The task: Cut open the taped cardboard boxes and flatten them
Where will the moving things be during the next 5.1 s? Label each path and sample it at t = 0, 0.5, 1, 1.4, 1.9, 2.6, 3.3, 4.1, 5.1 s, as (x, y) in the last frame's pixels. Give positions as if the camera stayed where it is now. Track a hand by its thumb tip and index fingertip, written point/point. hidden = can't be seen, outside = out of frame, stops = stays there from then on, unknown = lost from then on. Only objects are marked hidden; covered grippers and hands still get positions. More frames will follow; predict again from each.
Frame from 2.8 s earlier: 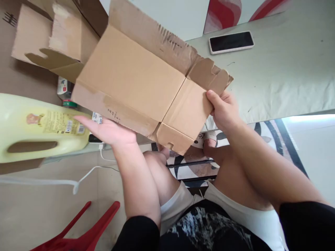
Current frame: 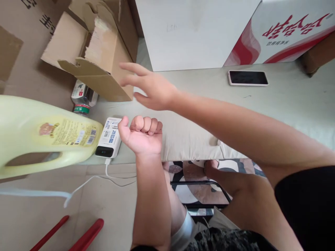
small brown cardboard box: (97, 56) (103, 71) (192, 128) (214, 122) (194, 125) (207, 126) (206, 127) (209, 96) (205, 112)
left hand: (122, 115)/(137, 134) (96, 131)/(114, 140) (106, 122)/(125, 116) (112, 121)/(154, 112) (154, 110)/(158, 105) (157, 120)/(167, 108) (156, 121)/(164, 109) unknown
right hand: (142, 92)/(122, 86) (137, 97)/(121, 90) (240, 142)/(246, 138) (247, 139)/(257, 124) unknown

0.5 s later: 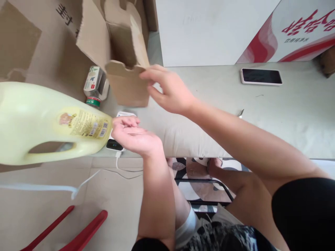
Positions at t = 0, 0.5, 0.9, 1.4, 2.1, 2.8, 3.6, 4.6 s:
small brown cardboard box: (123, 61) (213, 122) (236, 117) (209, 120) (224, 122) (222, 122) (231, 89) (224, 106)
left hand: (115, 122)/(132, 132) (126, 113)/(144, 108) (133, 111)/(173, 105) (173, 103)/(176, 98) (172, 115)/(183, 102) (171, 115)/(179, 103) unknown
right hand: (152, 90)/(137, 82) (257, 140)/(266, 135) (265, 136)/(279, 121) unknown

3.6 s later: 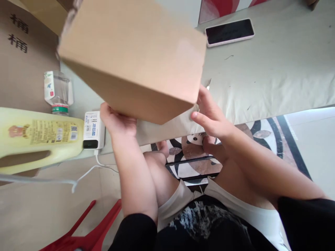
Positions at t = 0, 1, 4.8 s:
small brown cardboard box: (136, 63) (151, 84) (157, 86)
white utility knife: (208, 86) (208, 86) (218, 92)
right hand: (192, 117)/(180, 84) (184, 121)/(177, 109) (204, 93)/(207, 83)

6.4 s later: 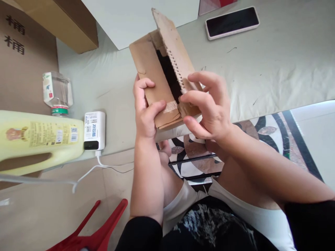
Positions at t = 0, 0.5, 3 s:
small brown cardboard box: (165, 78) (176, 75) (166, 68)
right hand: (185, 119)/(177, 102) (208, 88)/(210, 78) (210, 81)/(213, 54)

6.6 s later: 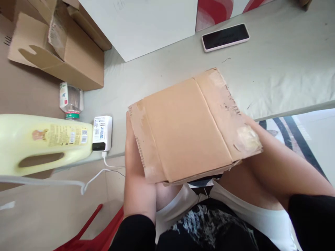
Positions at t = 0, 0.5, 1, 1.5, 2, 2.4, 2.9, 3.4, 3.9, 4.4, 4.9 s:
small brown cardboard box: (189, 129) (171, 117) (156, 77) (147, 64) hidden hidden outside stops
small brown cardboard box: (65, 49) (65, 49) (65, 49) (65, 49) (65, 49) (65, 49) (65, 49) (65, 49) (73, 55) (158, 88) (164, 101)
right hand: (216, 89)/(205, 97) (201, 94)/(197, 93) (221, 71)/(209, 86) (216, 75)/(209, 82) outside unknown

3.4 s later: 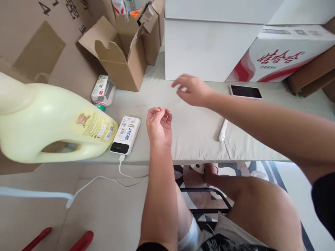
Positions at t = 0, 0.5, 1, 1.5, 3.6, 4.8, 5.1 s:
small brown cardboard box: (119, 56) (125, 59) (201, 110) (198, 120) (202, 90) (200, 109) (201, 110)
left hand: (165, 110)/(157, 112) (157, 111)/(152, 113) (130, 123)/(131, 118) (159, 116)/(185, 114) (191, 108)/(192, 114) (221, 117)/(204, 103) (219, 116)/(207, 109)
right hand: (180, 94)/(170, 89) (135, 73)/(128, 70) (241, 121)/(245, 125) (241, 137)/(269, 114) (269, 143)/(250, 116) (245, 150)/(235, 137) (254, 144)/(245, 133)

